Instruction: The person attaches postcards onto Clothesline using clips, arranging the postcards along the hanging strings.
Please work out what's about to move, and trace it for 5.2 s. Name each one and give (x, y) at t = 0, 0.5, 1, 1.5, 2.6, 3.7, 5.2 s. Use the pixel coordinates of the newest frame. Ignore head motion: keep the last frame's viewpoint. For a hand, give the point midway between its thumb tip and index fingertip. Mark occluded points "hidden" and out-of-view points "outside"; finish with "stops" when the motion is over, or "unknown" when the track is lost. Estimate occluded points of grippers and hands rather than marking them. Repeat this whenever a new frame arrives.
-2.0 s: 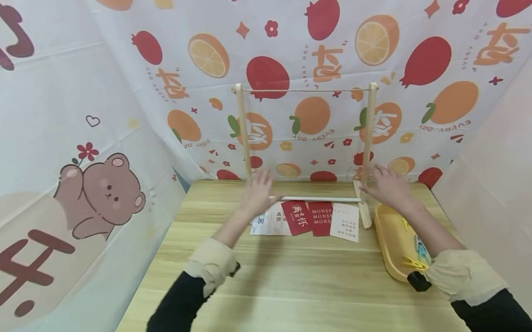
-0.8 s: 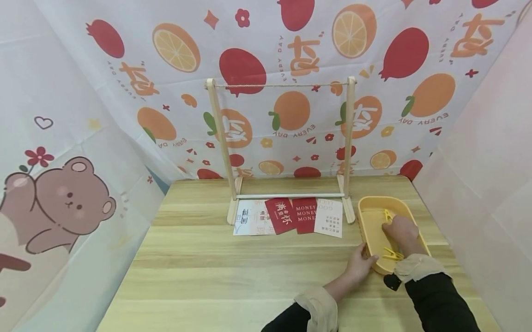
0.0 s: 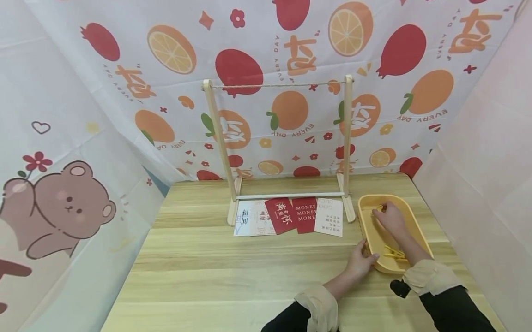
cream GOOD LUCK postcard: (329, 217) (329, 217) (329, 217) (332, 220) (322, 218) (277, 194) (233, 116)
yellow clothespin: (380, 211) (376, 214) (376, 216) (376, 220) (381, 225) (381, 225) (272, 100)
left hand: (361, 246) (361, 247) (334, 237) (315, 232) (305, 205) (259, 179) (198, 104)
right hand: (366, 208) (364, 206) (363, 209) (362, 212) (370, 216) (371, 218) (259, 90)

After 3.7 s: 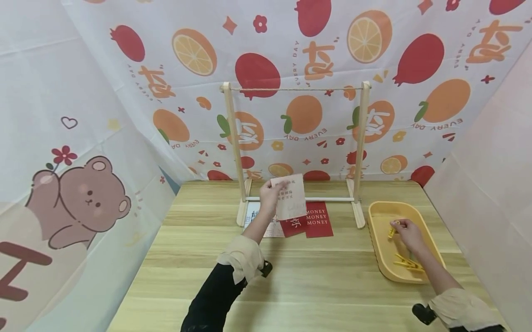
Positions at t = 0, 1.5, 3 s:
cream GOOD LUCK postcard: (289, 196) (249, 118) hidden
yellow clothespin: (392, 231) (290, 103) hidden
left hand: (271, 180) (217, 105) unknown
right hand: (382, 224) (278, 93) unknown

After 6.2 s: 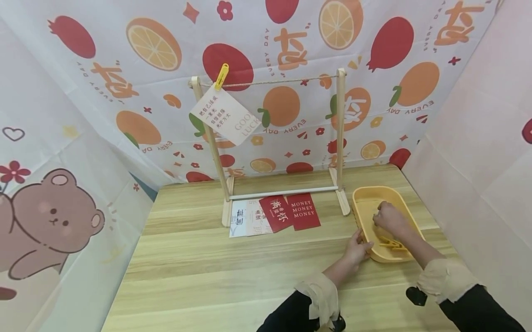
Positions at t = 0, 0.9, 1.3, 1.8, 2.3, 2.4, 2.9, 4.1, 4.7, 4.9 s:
red MONEY postcard: (303, 211) (303, 211) (303, 211) (303, 207) (316, 222) (316, 222) (314, 221) (298, 181) (253, 125) (250, 120)
gray clothespin: (376, 216) (365, 211) (366, 215) (370, 214) (367, 214) (367, 213) (368, 216) (369, 196) (291, 105) (267, 73)
left hand: (356, 237) (357, 240) (355, 239) (302, 217) (306, 222) (304, 222) (305, 222) (275, 180) (227, 128) (222, 122)
right hand: (364, 214) (348, 208) (352, 208) (358, 206) (355, 206) (355, 206) (355, 207) (356, 188) (276, 94) (250, 59)

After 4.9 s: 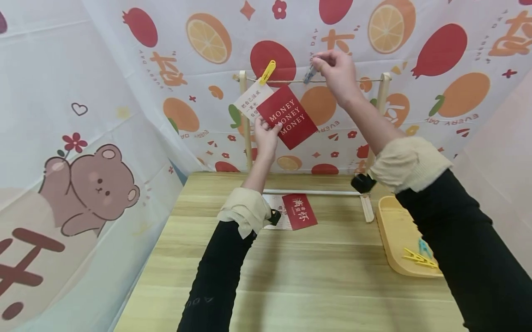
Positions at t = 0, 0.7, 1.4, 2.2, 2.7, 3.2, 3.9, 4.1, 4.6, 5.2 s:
gray clothespin: (310, 73) (291, 75) stops
light blue clothespin: (424, 247) (424, 247) (424, 247) (424, 247) (419, 242) (402, 231) (396, 225) stops
left hand: (261, 117) (263, 114) (283, 157) (377, 245) (383, 250) stops
right hand: (299, 58) (279, 58) (303, 109) unknown

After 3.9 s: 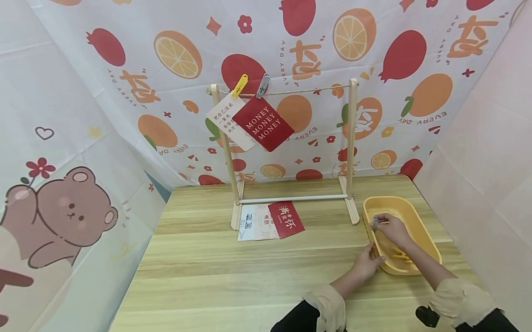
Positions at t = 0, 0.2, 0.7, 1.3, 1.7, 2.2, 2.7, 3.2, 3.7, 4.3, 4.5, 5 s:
red postcard with Chinese calligraphy: (286, 219) (286, 219) (286, 219) (286, 219) (286, 219) (285, 217) (294, 223) (298, 225) (301, 200) (295, 141) (291, 126) (291, 122)
light blue clothespin: (375, 226) (374, 226) (374, 228) (375, 229) (376, 230) (382, 230) (378, 228) (378, 229) (372, 217) (320, 121) (298, 90) (286, 83)
left hand: (368, 251) (368, 251) (368, 251) (368, 251) (366, 249) (285, 213) (271, 218) (275, 215) (277, 191) (267, 132) (261, 122) (260, 117)
right hand: (360, 221) (359, 222) (359, 225) (359, 224) (361, 224) (368, 221) (364, 219) (364, 220) (358, 206) (305, 108) (286, 75) (270, 65)

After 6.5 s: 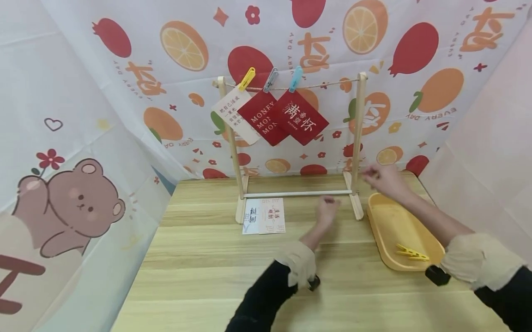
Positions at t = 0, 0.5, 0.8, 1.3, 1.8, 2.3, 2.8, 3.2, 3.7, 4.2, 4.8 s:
pale postcard with red characters: (271, 216) (271, 216) (271, 216) (271, 216) (271, 216) (271, 216) (271, 216) (271, 216) (271, 216) (271, 216) (282, 215)
yellow clothespin: (411, 253) (411, 253) (405, 245) (399, 244) (395, 239) (391, 231) (393, 237) (392, 231) (392, 232) (390, 231) (387, 229)
left hand: (324, 201) (373, 249) (374, 252) (371, 252) (369, 252) (369, 252) (369, 251) (370, 252) (368, 251) (300, 211) (272, 219)

